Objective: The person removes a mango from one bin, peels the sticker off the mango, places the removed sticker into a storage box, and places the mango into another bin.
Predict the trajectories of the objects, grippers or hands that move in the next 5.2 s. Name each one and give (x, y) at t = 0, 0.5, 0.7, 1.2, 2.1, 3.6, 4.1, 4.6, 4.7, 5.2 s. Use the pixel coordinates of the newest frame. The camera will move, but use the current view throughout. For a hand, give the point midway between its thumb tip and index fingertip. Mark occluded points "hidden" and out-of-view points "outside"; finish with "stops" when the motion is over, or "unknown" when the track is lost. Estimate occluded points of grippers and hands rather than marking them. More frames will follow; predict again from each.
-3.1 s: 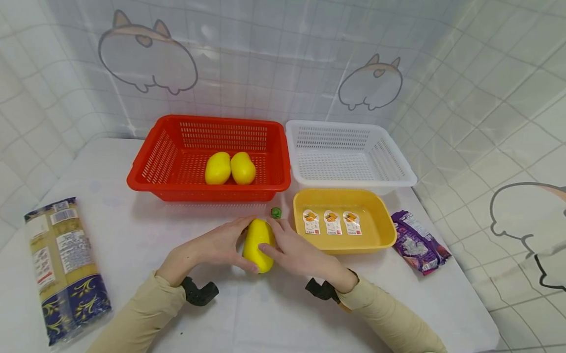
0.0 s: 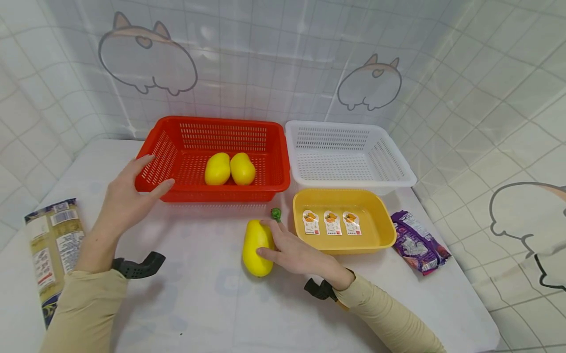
yellow mango: (258, 248) (257, 249) (257, 249) (257, 250) (257, 247) (256, 198) (254, 181) (253, 172) (253, 169) (251, 164)
left hand: (151, 166) (139, 169) (143, 169) (135, 170) stops
right hand: (250, 238) (246, 237) (246, 239) (245, 240) (246, 236) (244, 185) (244, 167) (242, 158) (241, 157) (240, 151)

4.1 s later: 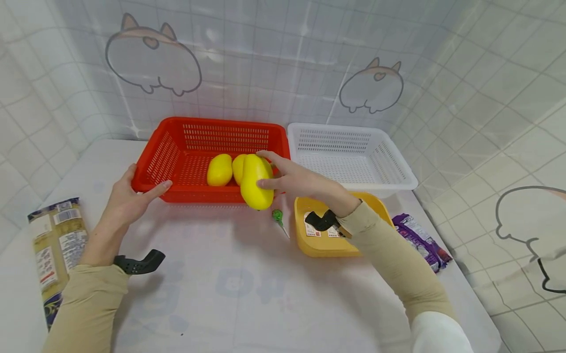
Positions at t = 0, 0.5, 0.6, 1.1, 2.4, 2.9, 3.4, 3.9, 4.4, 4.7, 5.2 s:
yellow mango: (256, 182) (255, 173) (256, 170) (253, 165) (256, 157) (257, 155) (259, 155) (262, 155) (264, 157) (264, 159) (264, 163)
right hand: (246, 168) (244, 159) (244, 158) (243, 152) (245, 144) (245, 141) (247, 143) (250, 143) (248, 143) (247, 146) (248, 152)

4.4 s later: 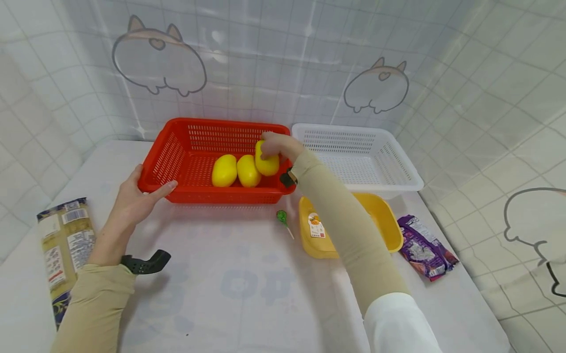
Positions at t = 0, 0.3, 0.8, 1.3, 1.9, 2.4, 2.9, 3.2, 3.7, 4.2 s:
yellow mango: (267, 158) (267, 160) (267, 164) (263, 167) (258, 170) stops
yellow mango: (249, 171) (249, 171) (245, 171) (238, 170) (234, 170) stops
yellow mango: (225, 171) (225, 171) (221, 170) (214, 169) (208, 168) (193, 167) (186, 168) stops
right hand: (251, 144) (251, 147) (251, 153) (249, 155) (247, 159) (246, 158) (245, 159) (245, 159) (245, 153) (243, 147)

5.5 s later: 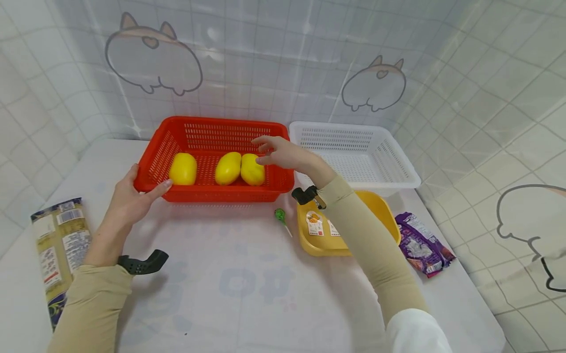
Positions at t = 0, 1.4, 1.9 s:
right hand: (245, 152) (272, 175) unknown

